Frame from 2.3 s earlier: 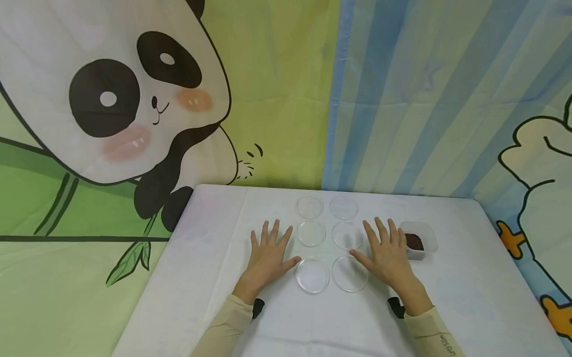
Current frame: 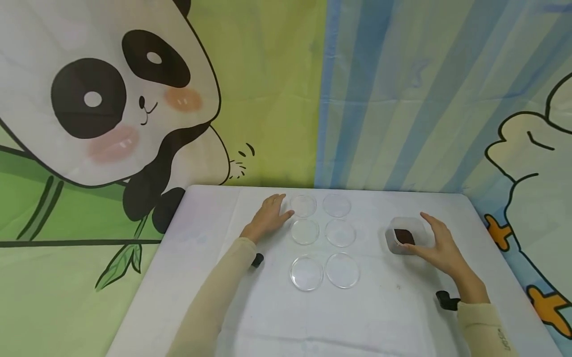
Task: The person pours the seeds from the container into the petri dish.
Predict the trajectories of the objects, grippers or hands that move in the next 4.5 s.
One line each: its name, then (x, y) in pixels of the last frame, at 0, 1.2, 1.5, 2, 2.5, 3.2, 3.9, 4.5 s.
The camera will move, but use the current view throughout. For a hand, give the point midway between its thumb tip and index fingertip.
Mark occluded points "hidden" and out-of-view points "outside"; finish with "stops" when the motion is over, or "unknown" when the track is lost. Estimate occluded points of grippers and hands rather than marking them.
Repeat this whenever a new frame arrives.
clear plastic seed container: (407, 236) (405, 233) (402, 233) (389, 222) (364, 212) (340, 203) (328, 196) (321, 192)
right hand: (413, 229) (412, 232) (410, 232) (396, 221) (370, 211) (344, 202) (329, 195) (320, 192)

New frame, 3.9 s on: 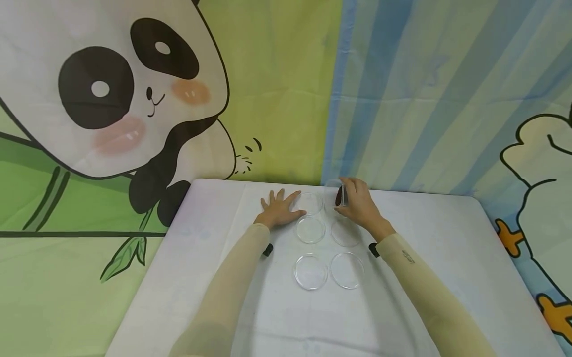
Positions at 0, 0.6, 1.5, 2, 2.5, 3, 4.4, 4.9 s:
clear plastic seed container: (337, 195) (331, 192) (329, 190) stops
right hand: (337, 194) (327, 190) (321, 190) (321, 191) (321, 190) (321, 190) (319, 189) (325, 185)

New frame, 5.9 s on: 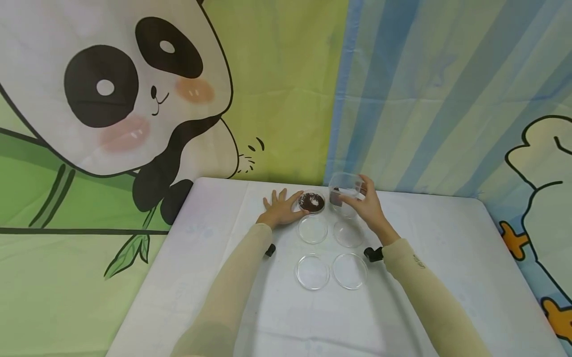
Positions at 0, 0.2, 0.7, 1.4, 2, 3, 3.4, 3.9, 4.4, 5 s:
clear plastic seed container: (345, 189) (347, 190) (353, 193) (386, 201) (413, 221) (418, 226) stops
right hand: (349, 185) (353, 185) (360, 187) (395, 195) (424, 216) (440, 218) (436, 205) (392, 197) (357, 193) (346, 202)

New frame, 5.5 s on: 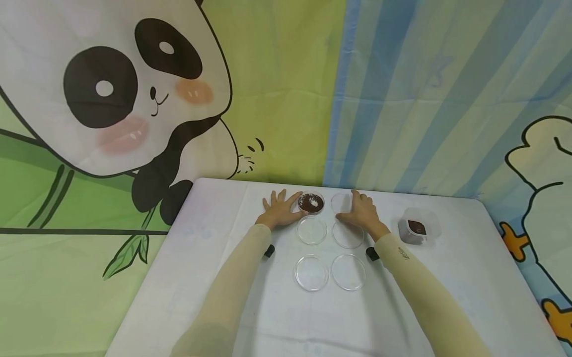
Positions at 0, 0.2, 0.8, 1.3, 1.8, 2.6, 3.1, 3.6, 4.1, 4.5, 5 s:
clear petri dish lid: (344, 204) (343, 204) (340, 204) (338, 202) (331, 198) (317, 197) (313, 197) stops
right hand: (343, 203) (342, 202) (338, 201) (334, 199) (328, 195) (316, 191) (310, 191) (306, 192) (303, 194) stops

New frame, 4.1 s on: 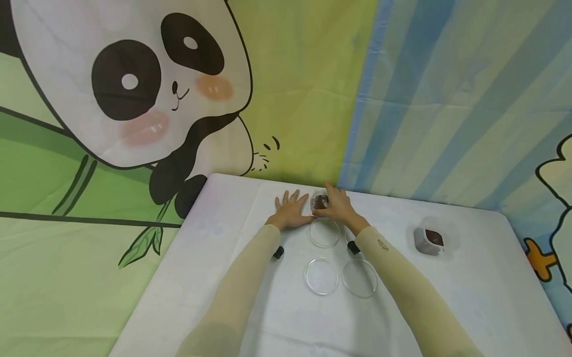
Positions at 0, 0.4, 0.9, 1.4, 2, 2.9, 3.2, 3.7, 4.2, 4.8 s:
right hand: (317, 196) (317, 197) (316, 199) (326, 196) (353, 221) (403, 241) (428, 238) (446, 238) (443, 238) (438, 232)

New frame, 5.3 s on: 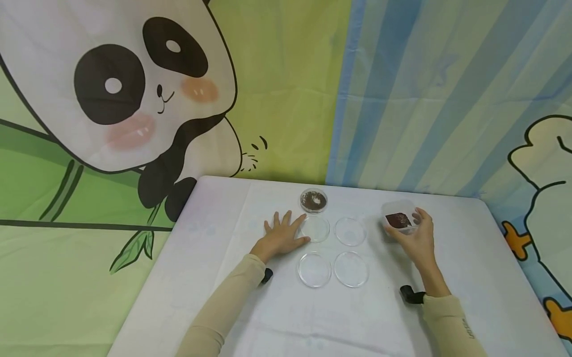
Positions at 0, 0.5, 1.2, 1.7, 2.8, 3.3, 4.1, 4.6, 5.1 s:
clear plastic seed container: (399, 218) (381, 216) (359, 216) (347, 216) (337, 217) (337, 217) (333, 215) stops
right hand: (403, 217) (383, 217) (359, 217) (346, 217) (333, 219) (331, 219) stops

